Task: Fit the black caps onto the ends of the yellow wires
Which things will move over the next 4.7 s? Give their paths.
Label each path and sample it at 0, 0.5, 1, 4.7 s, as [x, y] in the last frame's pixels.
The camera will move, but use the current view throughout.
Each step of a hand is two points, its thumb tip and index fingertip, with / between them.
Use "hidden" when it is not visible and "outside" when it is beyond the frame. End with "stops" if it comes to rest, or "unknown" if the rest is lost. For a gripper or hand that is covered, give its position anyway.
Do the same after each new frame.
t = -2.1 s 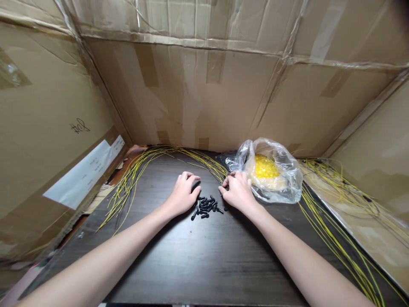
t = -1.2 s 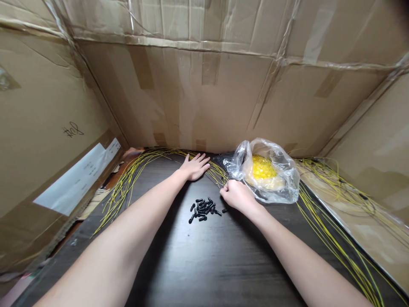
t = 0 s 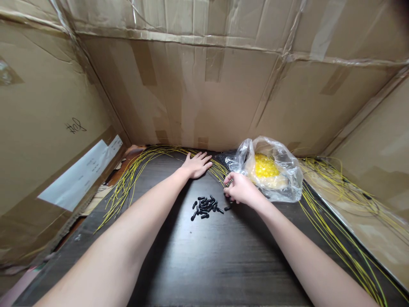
yellow wire: hidden [219, 175] [220, 172] [247, 215]
right hand: [226, 192]/[225, 185] [229, 196]/[227, 193] [242, 199]/[242, 200] [347, 98]/[327, 110]

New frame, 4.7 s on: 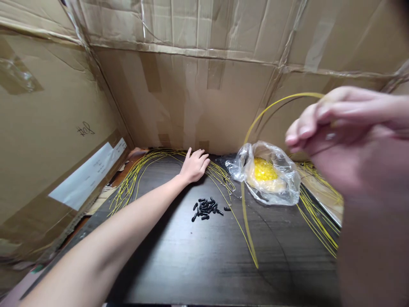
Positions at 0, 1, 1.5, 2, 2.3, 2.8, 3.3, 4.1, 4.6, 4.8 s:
yellow wire: [245, 213] [213, 154] [208, 169] [197, 160] [176, 158] [166, 161] [164, 167] [162, 165] [161, 168] [158, 169]
left hand: [212, 158]/[211, 155] [183, 167]/[185, 169] [187, 169]/[190, 172] [177, 165]/[180, 166] [166, 164]/[168, 163] [157, 165]/[156, 163] [202, 206]/[195, 214] [186, 195]/[186, 200] [192, 197]/[186, 204] [200, 202]/[196, 209]
right hand: [331, 109]/[313, 120] [240, 167]/[242, 160] [178, 208]/[179, 189] [182, 209]/[174, 204] [198, 203]/[193, 214] [204, 215]/[205, 227] [200, 210]/[199, 221] [212, 198]/[214, 207] stops

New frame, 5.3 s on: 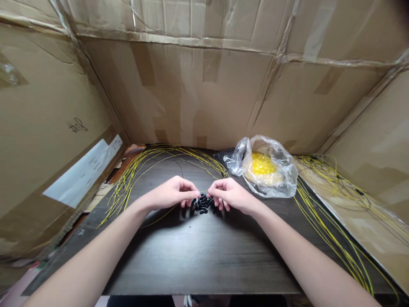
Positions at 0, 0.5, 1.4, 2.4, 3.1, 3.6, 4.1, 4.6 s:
left hand: [200, 197]/[199, 202] [197, 184]/[197, 189] [203, 189]/[200, 194] [202, 188]/[200, 192] [205, 191]/[201, 198] [203, 195]/[201, 200] stops
right hand: [208, 192]/[209, 198] [209, 188]/[208, 186] [209, 182]/[210, 186] [211, 180]/[211, 181] [206, 190]/[207, 191] [210, 193]/[210, 196] [213, 195]/[211, 198] [214, 193]/[214, 196]

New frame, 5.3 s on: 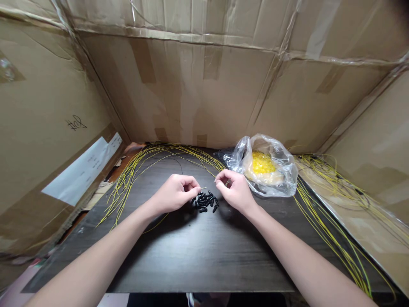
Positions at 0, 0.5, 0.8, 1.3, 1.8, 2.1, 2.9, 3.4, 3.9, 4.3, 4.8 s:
right hand: [218, 184]/[216, 185] [213, 192]/[212, 194] [214, 191]/[214, 193] [210, 191]/[207, 194] [211, 192]/[209, 195] [210, 193]/[210, 196] [210, 194]/[209, 196] [208, 195]/[209, 198] stops

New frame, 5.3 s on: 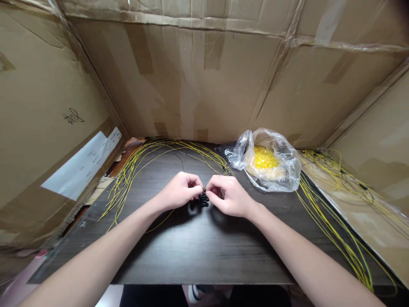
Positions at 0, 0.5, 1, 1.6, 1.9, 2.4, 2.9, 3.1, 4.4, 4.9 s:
left hand: [201, 192]/[201, 195] [204, 194]/[203, 198] [207, 193]/[205, 199] [209, 188]/[204, 199] [206, 191]/[203, 200] [207, 192]/[210, 192] [208, 190]/[212, 188] [208, 190]/[210, 192] [207, 190]/[204, 197] [208, 192]/[206, 196]

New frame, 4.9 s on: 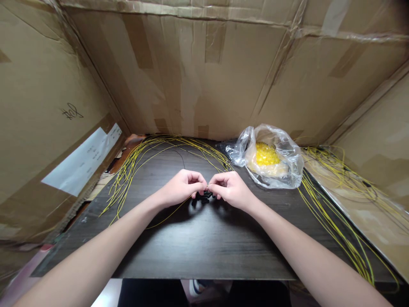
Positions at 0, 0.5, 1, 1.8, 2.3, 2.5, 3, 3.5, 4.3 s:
black cap: hidden hidden hidden hidden [224, 193] [223, 194] [209, 189] stops
right hand: [209, 188]/[208, 194] [215, 181]/[214, 186] [217, 179]/[216, 184] [220, 193]/[221, 193] [229, 190]/[230, 187] [228, 197]/[227, 195] [216, 191]/[214, 192] [213, 191]/[212, 192] [213, 191]/[211, 193]

